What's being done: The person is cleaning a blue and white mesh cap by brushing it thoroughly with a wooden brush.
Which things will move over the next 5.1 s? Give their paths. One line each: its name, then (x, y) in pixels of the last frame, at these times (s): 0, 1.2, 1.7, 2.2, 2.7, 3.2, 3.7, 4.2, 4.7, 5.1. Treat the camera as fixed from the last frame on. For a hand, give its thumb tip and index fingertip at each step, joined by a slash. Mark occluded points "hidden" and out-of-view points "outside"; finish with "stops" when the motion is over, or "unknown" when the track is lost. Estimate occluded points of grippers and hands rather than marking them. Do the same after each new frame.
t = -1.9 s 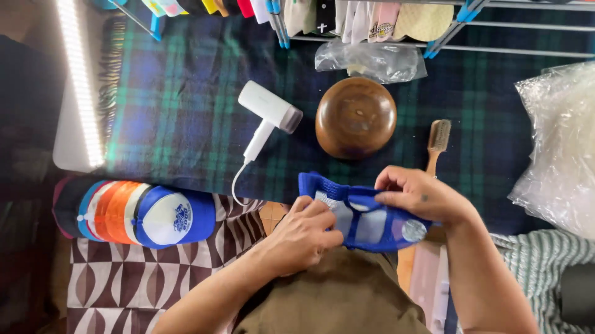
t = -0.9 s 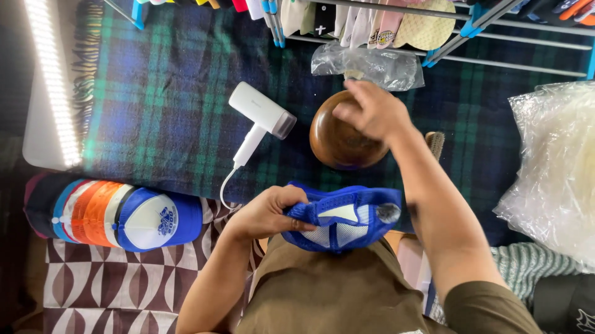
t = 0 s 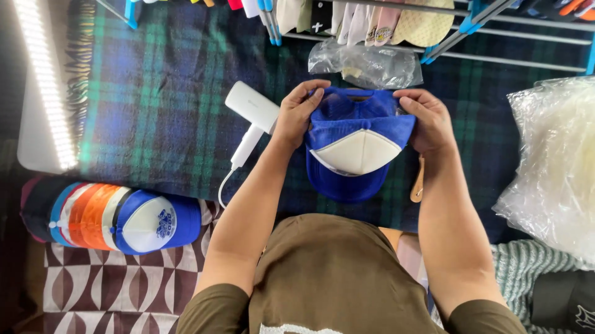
left hand: (325, 92)/(328, 82) (320, 94)/(330, 95) (306, 134)/(307, 125) (300, 141)/(298, 130) (345, 89)/(354, 83) (340, 84)/(352, 85) (333, 93)/(343, 90) (310, 112)/(316, 97) (313, 119)/(317, 106) (337, 105)/(340, 89)
right hand: (401, 104)/(397, 95) (395, 106)/(380, 101) (395, 143)/(391, 133) (386, 157)/(391, 138) (373, 101)/(366, 93) (372, 93)/(360, 88) (393, 108)/(373, 99) (399, 114)/(387, 98) (397, 124)/(387, 108) (373, 110)/(366, 94)

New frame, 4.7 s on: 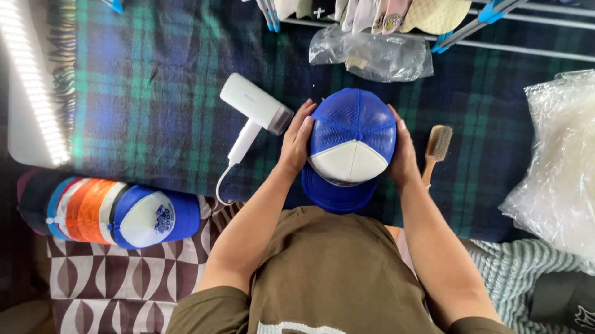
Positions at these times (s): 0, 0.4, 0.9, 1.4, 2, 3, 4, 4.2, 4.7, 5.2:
wooden brush: (435, 153) (435, 153) (435, 153) (435, 153) hidden (354, 139) (406, 105) (393, 117) (407, 159) (382, 102)
left hand: (309, 119)/(315, 103) (335, 105)/(339, 86) (340, 106)/(346, 85) (334, 99)/(346, 87) (316, 95)/(321, 86) (312, 184)/(312, 178) stops
right hand: (401, 124)/(391, 105) (375, 111)/(368, 92) (378, 103)/(364, 88) (381, 102)/(364, 89) (425, 114)/(415, 103) (388, 156)/(374, 143) (421, 120)/(422, 111) (407, 145)/(409, 124) (406, 188)/(410, 172) (402, 128)/(399, 115)

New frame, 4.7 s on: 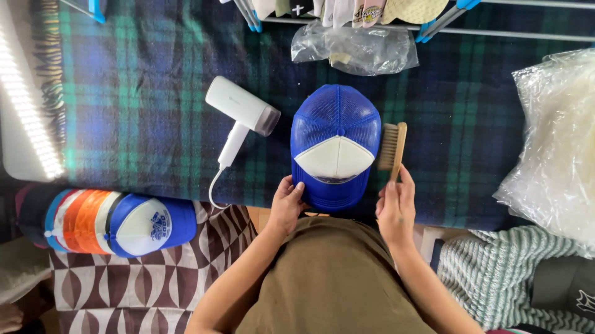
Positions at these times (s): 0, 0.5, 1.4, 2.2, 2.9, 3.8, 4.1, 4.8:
blue and white mesh cap: (336, 146) (336, 146) (332, 147) (327, 139) (327, 139) (314, 143) (323, 142) (327, 140)
wooden brush: (395, 154) (365, 98) (378, 138) (318, 115) (313, 73) (285, 134) (261, 139) (274, 124)
left hand: (301, 183)/(301, 176) (303, 183)/(303, 177) (302, 184)/(302, 177) (321, 150)/(303, 112) (299, 82)/(301, 73) (271, 156)/(272, 135) (266, 155)/(265, 146) (271, 145)/(263, 123)
right hand: (394, 184)/(399, 167) (386, 123)/(382, 111) (392, 168)/(393, 151) (316, 170)/(327, 142) (383, 116)/(382, 111) (367, 111)/(366, 94) (374, 113)/(367, 99) (380, 113)/(370, 99)

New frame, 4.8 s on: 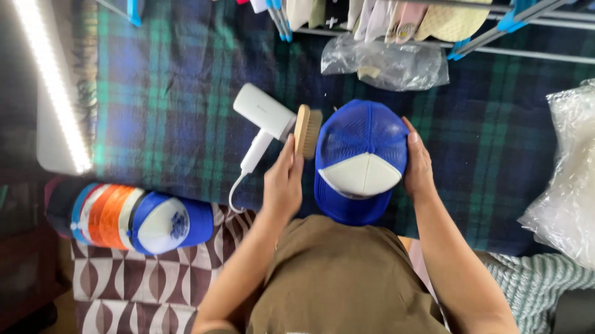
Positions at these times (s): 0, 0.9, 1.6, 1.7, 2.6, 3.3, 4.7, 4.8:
wooden brush: (304, 137) (319, 122) (360, 99) (327, 101) (331, 169) (407, 107) (436, 159) (399, 159)
left hand: (300, 158)/(293, 136) (309, 144)/(305, 120) (346, 103)/(348, 94) (319, 101)/(317, 100) (360, 191)/(349, 172) (326, 184)/(322, 170) stops
right hand: (413, 135)/(402, 118) (410, 141)/(406, 124) (410, 136)/(405, 121) (415, 137)/(410, 121) (353, 202)/(355, 176) (431, 124)/(425, 130) (440, 182)/(433, 182) (415, 184)/(418, 178)

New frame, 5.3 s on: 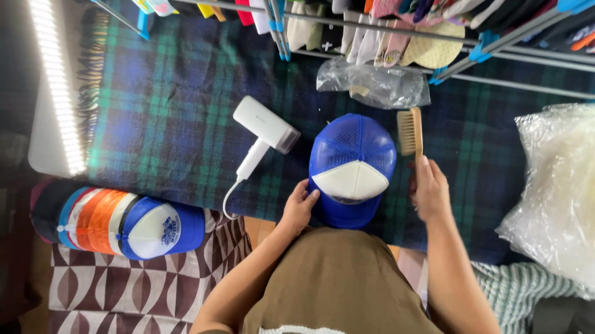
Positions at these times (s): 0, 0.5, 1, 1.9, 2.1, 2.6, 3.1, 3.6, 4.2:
wooden brush: (413, 139) (392, 136) (352, 154) (365, 125) (317, 114) (302, 149) (343, 171) (302, 175) (347, 201)
left hand: (316, 190)/(314, 178) (317, 188)/(314, 176) (358, 183)/(347, 149) (355, 122)/(360, 116) (310, 115)/(309, 110) (288, 162)/(287, 146) (331, 192)/(328, 170) (298, 187)/(292, 171) (325, 216)/(313, 203)
right hand: (424, 158)/(409, 169) (406, 161)/(407, 160) (350, 193)/(355, 189) (406, 160)/(406, 158) (393, 148)/(398, 144) (390, 138)/(388, 125) (385, 139)/(382, 125) (393, 137)/(389, 125) (352, 226)/(361, 200)

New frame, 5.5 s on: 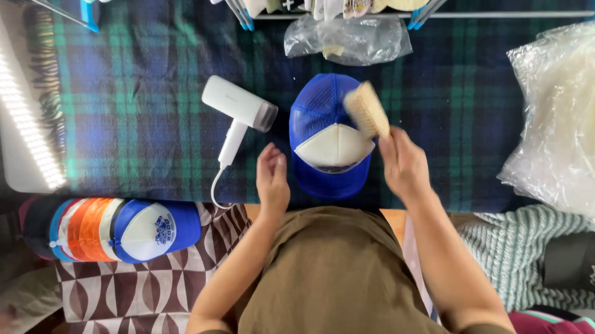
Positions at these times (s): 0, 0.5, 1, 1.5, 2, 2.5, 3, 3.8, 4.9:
blue and white mesh cap: (332, 135) (335, 135) (335, 132) (336, 132) (334, 135) (335, 135) (331, 117) (334, 139) (333, 136)
wooden brush: (370, 114) (385, 147) (378, 100) (393, 150) (365, 78) (398, 134) (299, 50) (349, 67) (286, 94)
left hand: (279, 159)/(269, 144) (300, 87)/(306, 81) (298, 85)/(306, 79) (298, 86)/(306, 81) (297, 86)/(305, 81) (294, 86)/(301, 84) (297, 87)/(279, 51) (336, 64)/(334, 71) (272, 103)/(275, 98)
right hand: (383, 138)/(382, 132) (388, 165)/(376, 171) (391, 106)/(385, 119) (396, 169)/(384, 173) (382, 84)/(382, 97) (403, 152)/(399, 154) (315, 137)/(318, 111) (381, 118)/(382, 118) (360, 77)/(350, 76)

